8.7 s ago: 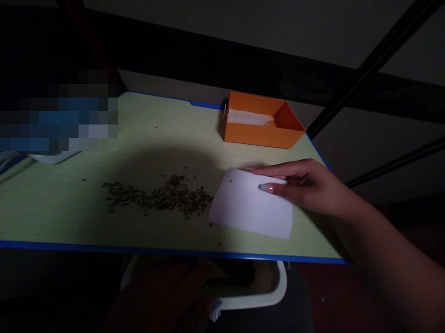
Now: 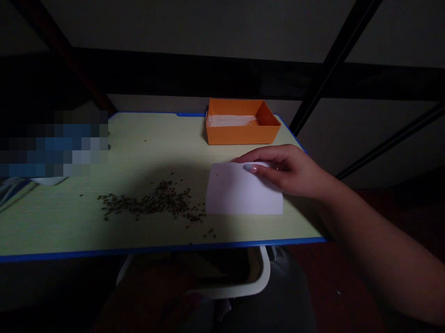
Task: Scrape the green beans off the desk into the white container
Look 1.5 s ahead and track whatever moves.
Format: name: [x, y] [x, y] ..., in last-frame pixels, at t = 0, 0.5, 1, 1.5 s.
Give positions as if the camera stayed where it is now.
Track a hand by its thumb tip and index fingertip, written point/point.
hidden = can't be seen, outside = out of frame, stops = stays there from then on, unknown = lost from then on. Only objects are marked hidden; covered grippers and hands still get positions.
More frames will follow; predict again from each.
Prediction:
white paper card: [243, 190] [234, 190] [238, 197] [245, 200]
right hand: [246, 170]/[231, 166] [240, 171]/[224, 165] [240, 175]/[224, 173] [245, 178]/[230, 175]

